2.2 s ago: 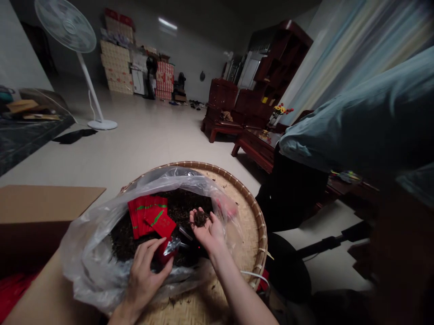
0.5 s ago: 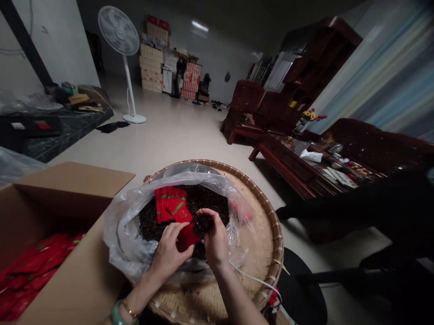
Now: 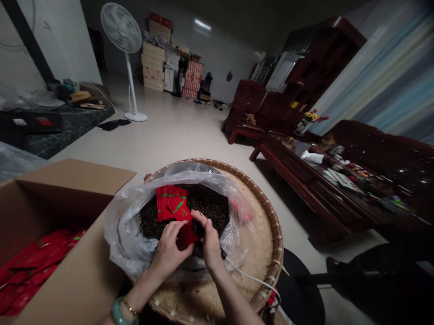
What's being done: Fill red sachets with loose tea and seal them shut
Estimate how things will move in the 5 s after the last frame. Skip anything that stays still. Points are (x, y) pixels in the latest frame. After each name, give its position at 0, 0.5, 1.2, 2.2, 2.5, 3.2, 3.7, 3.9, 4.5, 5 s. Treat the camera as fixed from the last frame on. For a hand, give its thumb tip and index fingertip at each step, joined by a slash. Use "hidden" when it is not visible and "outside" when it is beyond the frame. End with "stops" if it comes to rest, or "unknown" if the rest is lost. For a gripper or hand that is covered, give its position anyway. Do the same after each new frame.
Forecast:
right hand: (209, 219)/(192, 215) (200, 234)/(192, 218) (202, 236)/(189, 230) (207, 235)/(198, 217) (202, 235)/(193, 221) (192, 230)/(183, 228) (200, 232)/(195, 220) (203, 230)/(196, 218) (201, 233)/(190, 226) (200, 226)/(193, 227)

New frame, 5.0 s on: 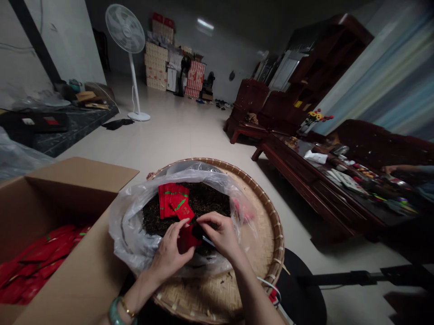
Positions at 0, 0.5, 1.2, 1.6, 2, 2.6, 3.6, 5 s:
red sachet: (188, 237) (185, 239) (183, 241) (182, 242) (185, 241) (191, 238) (173, 235) (176, 233)
black handheld heat sealer: (205, 236) (205, 236) (205, 236) (205, 236) (205, 236) hidden (210, 235) (225, 217)
left hand: (189, 242)/(189, 220) (189, 242)/(186, 219) (187, 241)/(185, 221) (187, 241)/(185, 221) (187, 243)/(185, 221) (191, 245)/(191, 239) (178, 239)/(171, 219) (184, 236)/(170, 216)
right hand: (201, 223)/(194, 224) (193, 243)/(191, 232) (193, 232)/(190, 232) (190, 236)/(188, 235) (197, 235)/(196, 223) (202, 229)/(199, 223) (220, 219)/(215, 214) (205, 231)/(197, 226)

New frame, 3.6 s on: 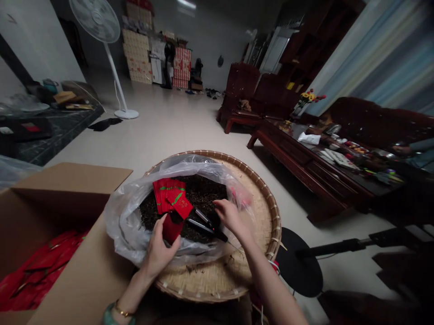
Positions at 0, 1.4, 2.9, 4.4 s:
red sachet: (172, 229) (174, 227) (189, 225) (188, 228)
black handheld heat sealer: (207, 225) (222, 206) stops
left hand: (177, 232)/(169, 214) (182, 228)/(167, 211) (186, 224)/(190, 221) (189, 230)/(193, 230)
right hand: (217, 209)/(212, 205) (204, 221)/(196, 218) (204, 216)/(204, 212) (195, 225)/(189, 227)

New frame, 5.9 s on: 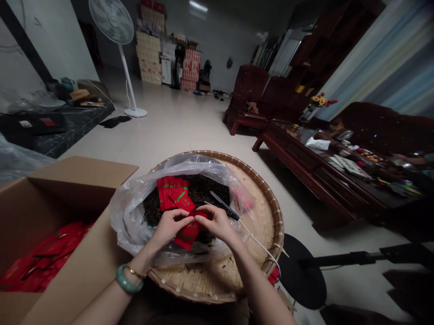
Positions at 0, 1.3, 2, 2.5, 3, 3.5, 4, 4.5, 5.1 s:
red sachet: (189, 230) (189, 227) (191, 229) (190, 231) (189, 229) (189, 239) outside hidden hidden
red sachet: (183, 201) (183, 201) (183, 201) (183, 201) (183, 201) (183, 201) (182, 201) (183, 204) (190, 231)
black handheld heat sealer: (224, 207) (222, 199) (209, 213) (204, 216) (218, 208) (221, 218) stops
left hand: (194, 218)/(191, 219) (201, 229)/(197, 227) (203, 232)/(197, 231) (203, 232)/(196, 230) (199, 233)/(192, 232) (204, 245)/(196, 241) (105, 223)/(112, 206) (169, 221)/(167, 213) (191, 235)/(190, 228)
right hand: (195, 217)/(194, 215) (224, 209)/(224, 199) (211, 218)/(207, 219) (207, 221)/(203, 219) (217, 214)/(217, 210) (192, 214)/(197, 223) (185, 209)/(190, 200) (189, 206)/(188, 204) (202, 217)/(197, 201)

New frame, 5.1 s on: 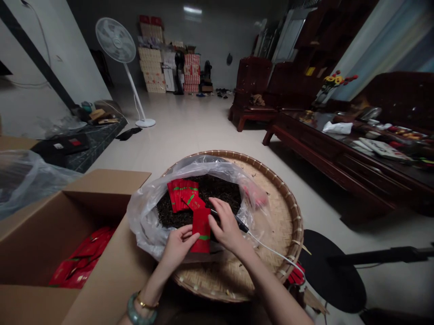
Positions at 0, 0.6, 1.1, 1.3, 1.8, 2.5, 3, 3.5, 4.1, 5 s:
red sachet: (201, 230) (195, 233) (200, 232) (200, 237) (201, 235) (190, 231) (189, 225) (194, 223) (194, 225) (192, 218)
handful of loose tea: hidden hidden hidden hidden hidden hidden hidden hidden (208, 221) (220, 217)
left hand: (203, 235)/(202, 228) (195, 234)/(195, 227) (195, 229)/(199, 225) (194, 228)/(198, 230) (189, 229)/(193, 237) (189, 235)/(193, 218) (191, 230)/(191, 211) (188, 223)/(195, 210) (187, 222)/(190, 223) (193, 224)/(194, 224)
right hand: (212, 216)/(205, 201) (211, 223)/(206, 225) (208, 230)/(208, 235) (203, 237)/(201, 234) (210, 234)/(198, 232) (219, 216)/(208, 220) (208, 237)/(200, 225) (204, 236)/(200, 223) (206, 229)/(202, 218) (220, 207)/(218, 206)

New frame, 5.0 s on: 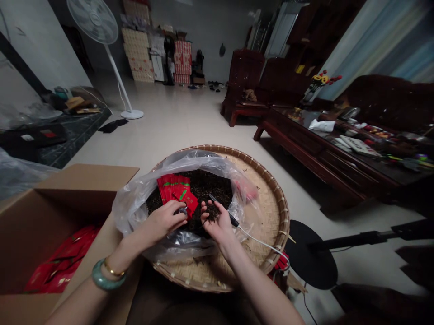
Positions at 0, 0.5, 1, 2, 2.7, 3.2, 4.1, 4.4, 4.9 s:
red sachet: (183, 214) (187, 215) (183, 218) (184, 220) (185, 218) (186, 219) (186, 222) (188, 223) (187, 225)
handful of loose tea: (212, 212) (210, 212) (195, 202) (190, 209) hidden hidden hidden hidden hidden
left hand: (185, 220)/(185, 220) (186, 218)/(187, 217) (186, 220)/(188, 221) (184, 222)/(185, 221) (181, 219)/(182, 220) (182, 220)/(185, 221) (181, 224)/(183, 225) (183, 226)/(185, 227) (183, 231)/(186, 228)
right hand: (212, 202)/(210, 202) (211, 200)/(207, 197) (203, 187)/(192, 187) (193, 206)/(185, 202) (203, 206)/(199, 201) (193, 211)/(188, 210) (192, 220)/(186, 220) (191, 221)/(186, 221) (186, 225)/(187, 226)

